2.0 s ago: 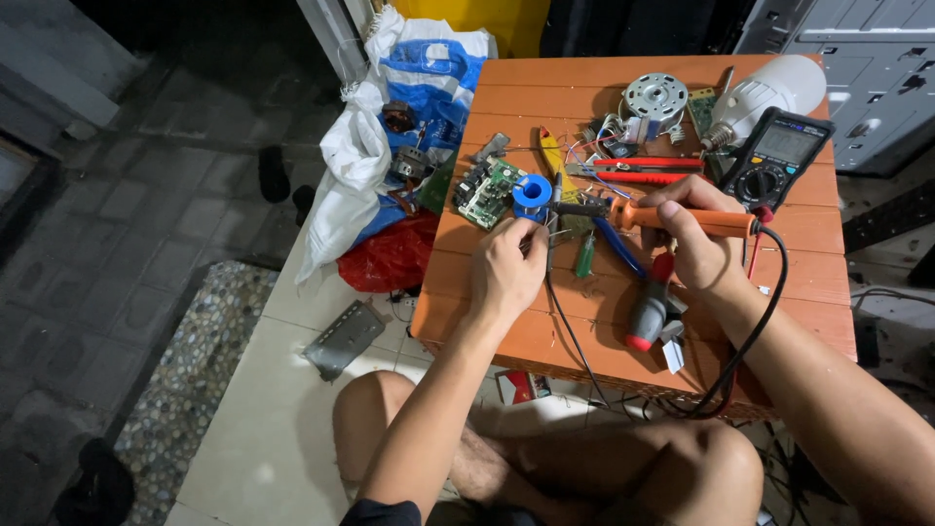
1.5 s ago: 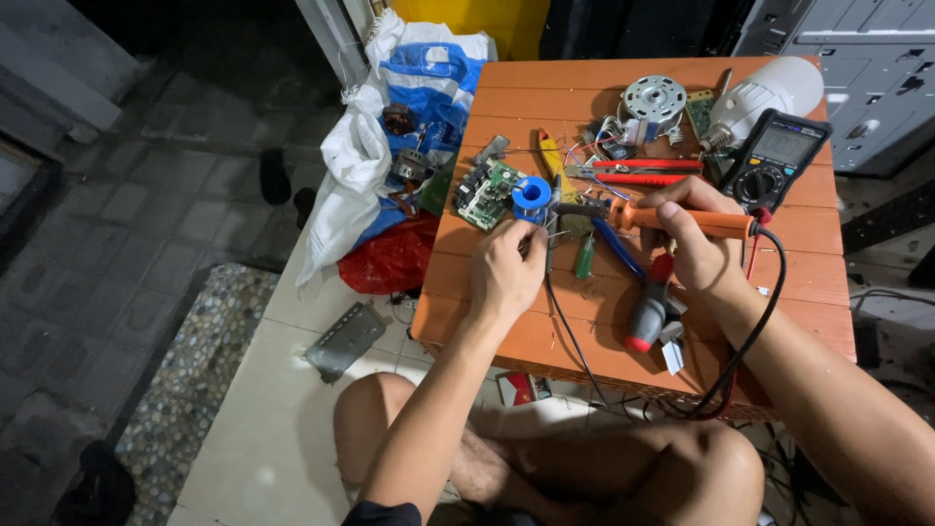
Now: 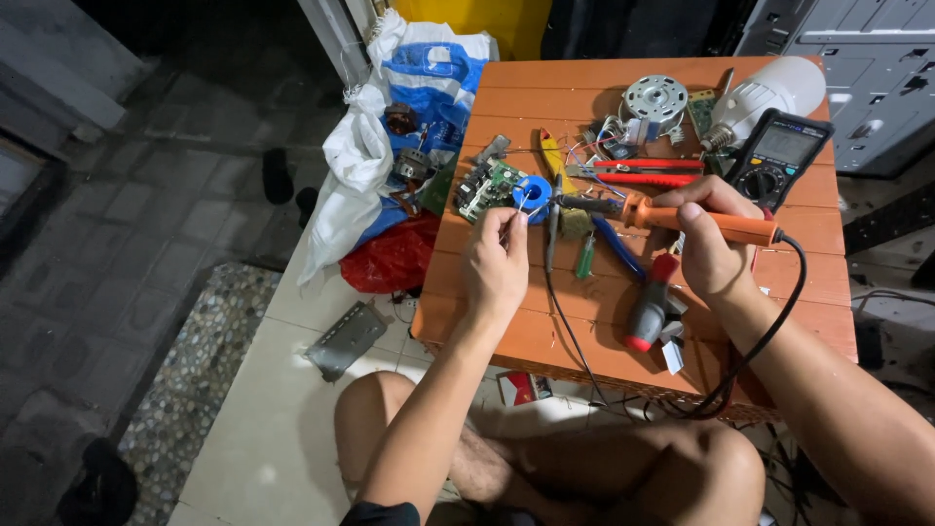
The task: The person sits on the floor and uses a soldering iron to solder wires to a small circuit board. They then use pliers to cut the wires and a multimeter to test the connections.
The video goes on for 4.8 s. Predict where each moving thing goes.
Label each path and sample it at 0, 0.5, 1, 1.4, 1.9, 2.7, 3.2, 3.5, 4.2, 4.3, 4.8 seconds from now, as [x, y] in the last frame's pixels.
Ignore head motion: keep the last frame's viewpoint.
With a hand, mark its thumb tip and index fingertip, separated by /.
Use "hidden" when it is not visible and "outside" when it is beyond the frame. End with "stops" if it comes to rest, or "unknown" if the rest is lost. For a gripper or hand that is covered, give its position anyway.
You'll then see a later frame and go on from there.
orange soldering iron: [665, 216] [661, 222] [661, 221] [661, 221] [662, 217] [534, 289] [320, 358] [313, 368] [334, 370] stops
blue-handled cutting pliers: [615, 243] [615, 243] [615, 243] [615, 243] [615, 243] [615, 243] [615, 243] [615, 243] [615, 243] [621, 229] [650, 160]
small component with thin wire leads: [524, 209] [525, 209] [525, 209] [525, 209] [526, 208] [262, 422] outside outside [286, 421] [310, 383] [559, 163]
left hand: [521, 217]/[516, 220] [522, 217]/[518, 221] [521, 217]/[517, 221] [521, 217]/[516, 221] [521, 218]/[518, 224] [259, 433]/[269, 429] outside outside [290, 419]/[307, 419] [308, 393]/[332, 395] [564, 166]/[577, 172]
right hand: [680, 211]/[654, 204] [671, 212]/[644, 211] [669, 214]/[642, 212] [667, 213]/[642, 210] [672, 210]/[650, 207] [475, 288]/[489, 275] [331, 355]/[302, 360] [323, 378]/[297, 378] [479, 315]/[481, 301] [571, 263]/[570, 226] [632, 193]/[635, 165]

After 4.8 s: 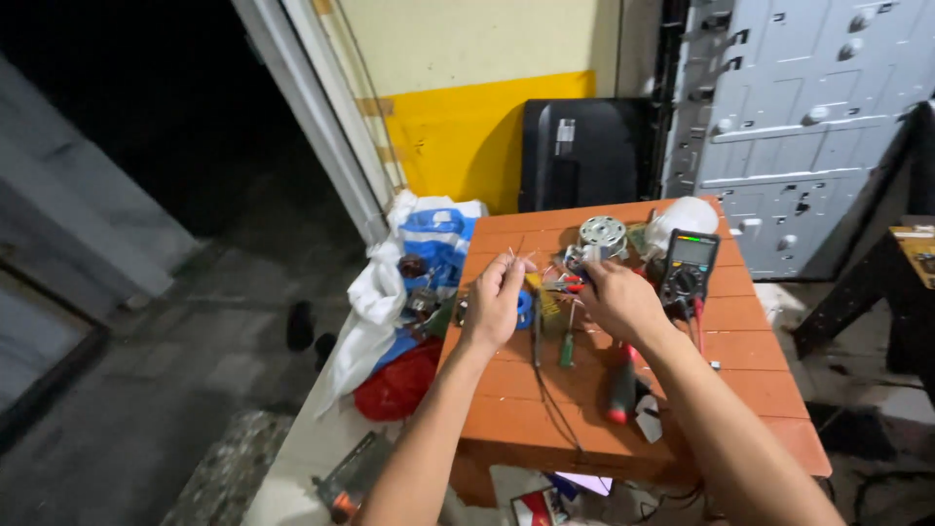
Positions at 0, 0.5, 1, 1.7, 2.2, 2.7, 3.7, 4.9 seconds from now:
small component with thin wire leads: [519, 262] [541, 236] [548, 247] [552, 254] [552, 257] stops
left hand: [522, 263]/[533, 267] [533, 239]/[541, 254] [544, 246]/[549, 249] [549, 254]/[554, 258] stops
right hand: [586, 287]/[586, 268] [581, 261]/[584, 262] [582, 281]/[585, 271] [578, 271]/[581, 260] [576, 274]/[590, 282] [578, 276]/[577, 267] stops

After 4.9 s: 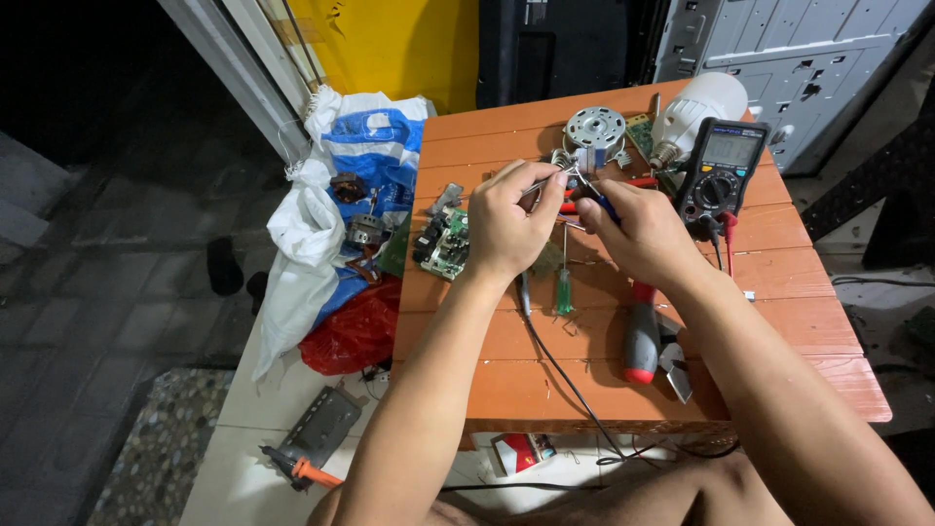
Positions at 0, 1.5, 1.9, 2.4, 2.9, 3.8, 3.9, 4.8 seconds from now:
blue-handled cutting pliers: [600, 199] [597, 197] [609, 191] [625, 182] [621, 198] [799, 313] stops
small component with thin wire leads: [549, 178] [547, 172] [534, 175] [493, 168] [522, 171] [578, 179] [630, 261] [610, 286]
left hand: [562, 173]/[565, 176] [560, 170]/[564, 168] [546, 173]/[549, 168] [540, 178]/[550, 164] [507, 166]/[508, 157] [563, 234]/[581, 223] [596, 278]/[599, 283] outside
right hand: [592, 205]/[588, 204] [587, 206]/[585, 211] [573, 231]/[593, 213] [631, 183]/[612, 156] [605, 208]/[601, 192] [805, 407]/[786, 414] [768, 484]/[750, 480] outside

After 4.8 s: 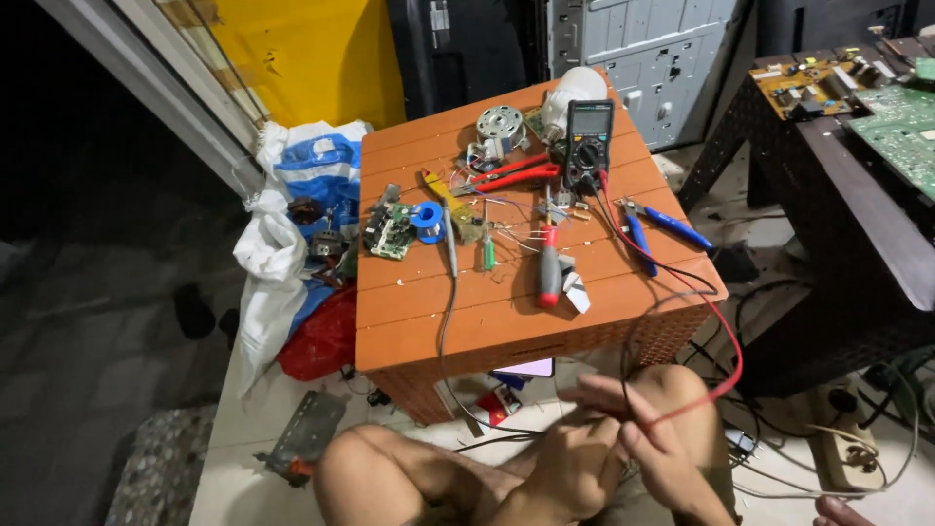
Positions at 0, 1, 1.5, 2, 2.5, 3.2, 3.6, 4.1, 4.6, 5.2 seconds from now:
gray multimeter probe with black lead: [451, 251] [451, 251] [426, 278] [421, 272] [405, 270] [431, 257] [401, 238] [424, 271] stops
red multimeter probe with red lead: [657, 422] [575, 421] [612, 361] [515, 201] [485, 206] [444, 212] [450, 173] [465, 221] [461, 225] [465, 229]
small component with thin wire leads: [523, 235] [523, 235] [523, 235] [523, 235] [474, 265] stops
left hand: [622, 445]/[625, 440] [534, 400]/[538, 368] [423, 311]/[419, 307] [372, 307]/[380, 284] [376, 304]/[377, 280] [394, 293]/[399, 268] [398, 241]/[398, 229] [419, 256]/[418, 250] stops
right hand: [623, 420]/[586, 388] [575, 437]/[558, 392] [622, 372]/[607, 373] [508, 211]/[512, 205] [459, 242]/[471, 241] [437, 236]/[429, 228] [449, 201]/[446, 192] [454, 227]/[452, 216] [457, 238]/[456, 229] [459, 242]/[459, 232]

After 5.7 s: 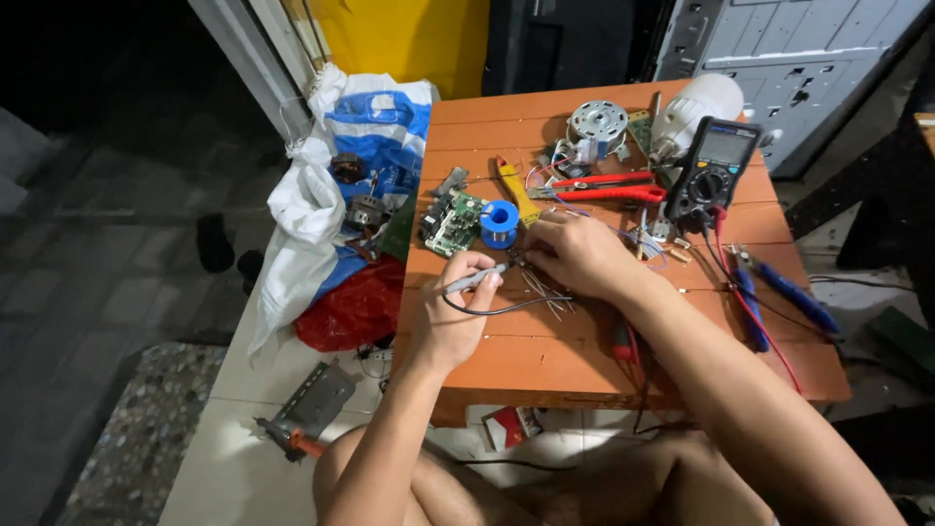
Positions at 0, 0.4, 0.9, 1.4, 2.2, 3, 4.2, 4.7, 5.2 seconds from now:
left hand: [494, 275]/[492, 267] [495, 275]/[493, 266] [495, 273]/[491, 266] [499, 281]/[497, 272] [499, 282]/[497, 274] [501, 279]/[497, 273] outside unknown
right hand: [530, 259]/[533, 248] [530, 259]/[535, 248] [533, 261]/[536, 250] [538, 267]/[540, 256] [538, 265]/[539, 254] [540, 254]/[542, 242] [714, 281]/[711, 275] [753, 294]/[744, 276] [733, 288]/[735, 277]

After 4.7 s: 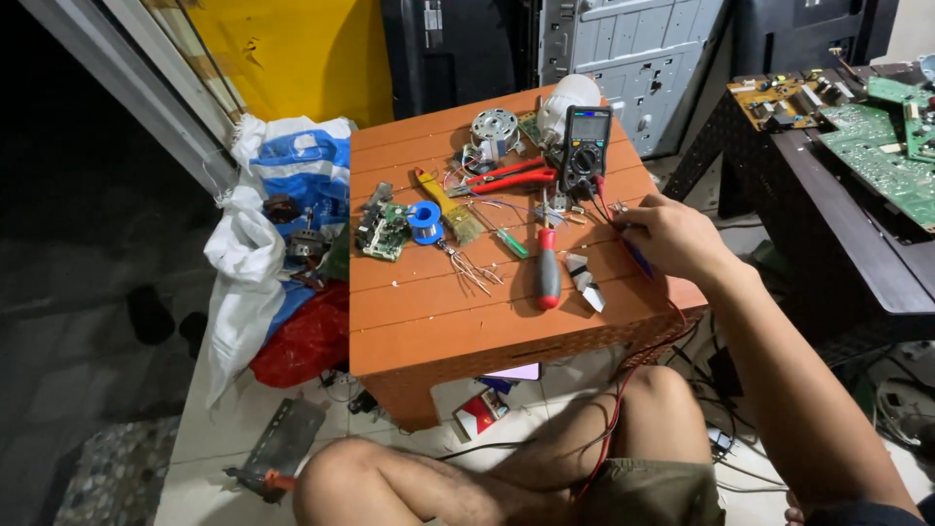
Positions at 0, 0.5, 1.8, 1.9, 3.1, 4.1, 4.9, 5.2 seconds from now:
right hand: [626, 234]/[618, 222] [612, 233]/[613, 226] [600, 239]/[591, 240] [598, 237]/[594, 231] [451, 250]/[446, 240] [465, 210]/[455, 201] [473, 199]/[461, 195] [472, 192]/[463, 178]

